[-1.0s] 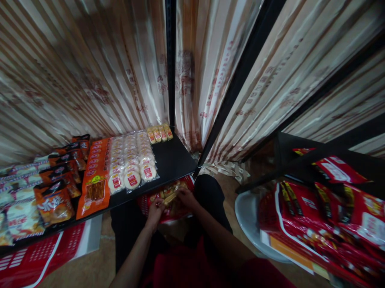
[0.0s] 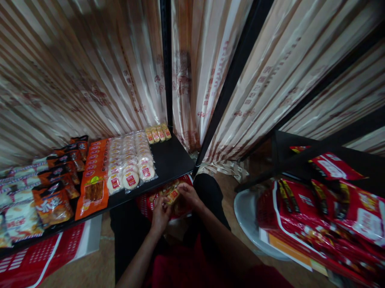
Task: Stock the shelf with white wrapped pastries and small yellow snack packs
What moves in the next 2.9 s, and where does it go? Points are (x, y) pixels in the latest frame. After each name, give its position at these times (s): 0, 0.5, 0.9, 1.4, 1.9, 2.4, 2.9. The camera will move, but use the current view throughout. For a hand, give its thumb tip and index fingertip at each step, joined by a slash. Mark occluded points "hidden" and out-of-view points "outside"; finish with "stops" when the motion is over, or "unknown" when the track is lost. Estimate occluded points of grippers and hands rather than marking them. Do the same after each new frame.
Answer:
small yellow snack pack: (172, 195) (173, 193) (173, 191) (174, 183) (169, 173) (166, 163) (164, 156)
left hand: (168, 208)/(169, 203) (165, 199)/(167, 197) (164, 193)/(168, 189) (166, 181)/(172, 177) (162, 174)/(161, 166) (164, 173)/(164, 167) (166, 163)/(164, 160)
right hand: (178, 188)/(179, 190) (180, 189)/(179, 186) (180, 193)/(176, 189) (176, 186)/(173, 183) (170, 177)/(171, 175) (169, 169)/(169, 166) (169, 162)/(167, 159)

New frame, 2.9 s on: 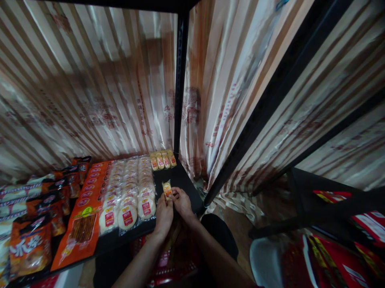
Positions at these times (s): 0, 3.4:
small yellow snack pack: (167, 190) (155, 168)
left hand: (168, 199)/(167, 193) (171, 191)/(170, 187)

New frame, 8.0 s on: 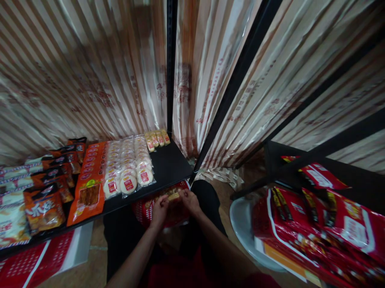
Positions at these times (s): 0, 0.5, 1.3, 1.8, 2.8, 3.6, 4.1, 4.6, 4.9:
small yellow snack pack: (173, 196) (175, 197) (175, 194) (170, 186) (168, 167) (166, 160) (164, 155) (162, 151) (161, 147)
left hand: (168, 200)/(168, 197) (168, 193)/(169, 194) (174, 198)/(170, 194) (172, 193)/(169, 189) unknown
right hand: (180, 190)/(180, 197) (181, 189)/(179, 199) (175, 179)/(177, 186) (170, 178)/(171, 178) (172, 170)/(170, 166) (170, 165)/(168, 162) (168, 161)/(166, 158) (166, 156)/(164, 152) (165, 153)/(163, 150)

